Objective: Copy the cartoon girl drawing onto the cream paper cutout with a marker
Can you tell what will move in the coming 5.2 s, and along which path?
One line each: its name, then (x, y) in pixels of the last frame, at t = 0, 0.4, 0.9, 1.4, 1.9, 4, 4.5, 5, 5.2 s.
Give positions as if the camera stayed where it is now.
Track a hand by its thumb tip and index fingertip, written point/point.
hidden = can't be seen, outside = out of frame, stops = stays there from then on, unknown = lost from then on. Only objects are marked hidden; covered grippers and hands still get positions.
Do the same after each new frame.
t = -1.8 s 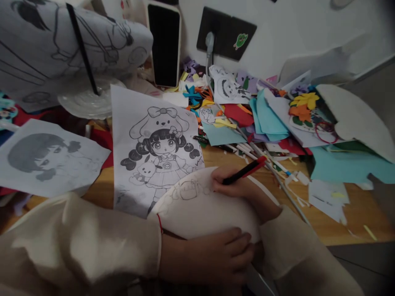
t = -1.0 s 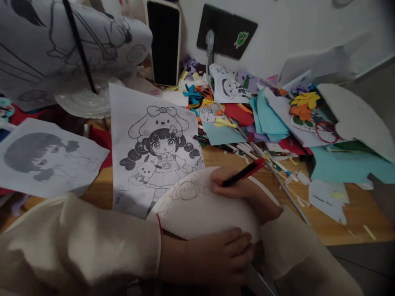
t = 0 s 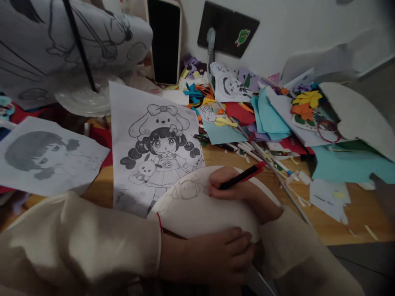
black and red marker pen: (241, 177) (238, 177) (241, 176) (244, 173) (242, 173) (262, 169) (252, 164) (255, 157) (256, 157)
cream fan-shaped paper cutout: (213, 208) (213, 208) (213, 208) (213, 208) (213, 208) (241, 203) stops
right hand: (210, 191)/(226, 190) (211, 193)/(227, 191) (212, 191)/(229, 190) (215, 187)/(231, 187) (215, 190)/(229, 190) (246, 158)/(246, 160) (240, 157)/(242, 162) (243, 152)/(243, 157) (242, 151)/(241, 157)

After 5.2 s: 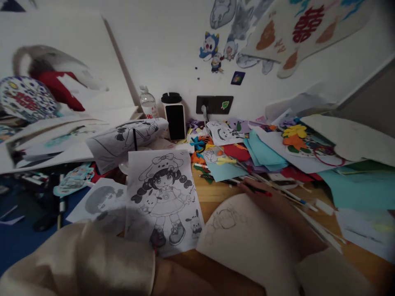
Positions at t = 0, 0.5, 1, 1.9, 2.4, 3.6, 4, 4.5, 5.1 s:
black and red marker pen: (256, 189) (248, 190) (253, 205) (258, 210) (257, 209) (245, 210) (246, 210) (250, 207) (250, 207)
cream fan-shaped paper cutout: (252, 237) (245, 232) (244, 231) (243, 234) (241, 234) (246, 230) stops
left hand: outside/(233, 282) outside outside outside/(274, 294) outside outside/(278, 295) stops
right hand: (241, 185)/(243, 190) (236, 182)/(238, 187) (239, 187)/(236, 184) (240, 192)/(233, 187) (239, 188)/(233, 183) (218, 212)/(231, 216) (218, 213)/(233, 218) (223, 210)/(235, 216) (222, 209)/(234, 216)

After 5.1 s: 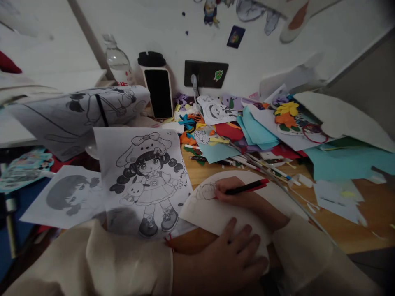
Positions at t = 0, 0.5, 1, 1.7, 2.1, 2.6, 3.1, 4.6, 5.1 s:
black and red marker pen: (245, 187) (245, 188) (244, 187) (237, 185) (237, 186) (240, 183) (241, 183) (236, 182) (235, 184)
right hand: (216, 192)/(228, 197) (217, 194)/(229, 198) (211, 194)/(218, 193) (210, 195)/(226, 197) (211, 195)/(224, 198) (213, 193)/(225, 198) (215, 191)/(227, 198) (207, 192)/(219, 198) (209, 194)/(223, 197)

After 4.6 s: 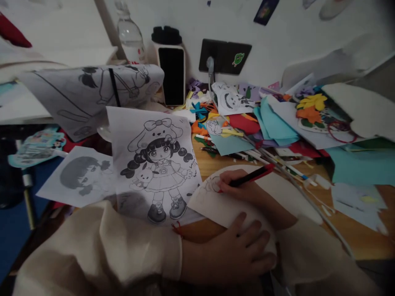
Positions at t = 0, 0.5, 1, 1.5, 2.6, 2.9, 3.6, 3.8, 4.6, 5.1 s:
right hand: (218, 184)/(229, 191) (220, 186)/(234, 191) (219, 188)/(234, 193) (224, 184)/(237, 189) (220, 188)/(234, 193) (219, 190)/(232, 195) (220, 188)/(233, 193) (220, 189)/(233, 193) (220, 189)/(232, 194) (223, 185)/(236, 190)

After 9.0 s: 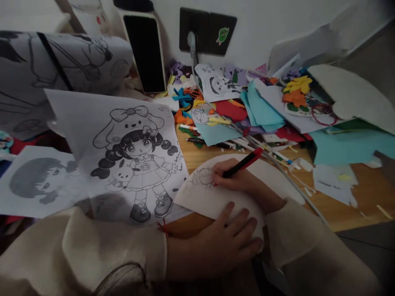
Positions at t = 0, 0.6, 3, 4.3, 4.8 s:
black and red marker pen: (240, 165) (239, 165) hidden (240, 184) (244, 176)
left hand: (244, 252)/(260, 242) (245, 254)/(260, 243) (245, 255)/(259, 229) stops

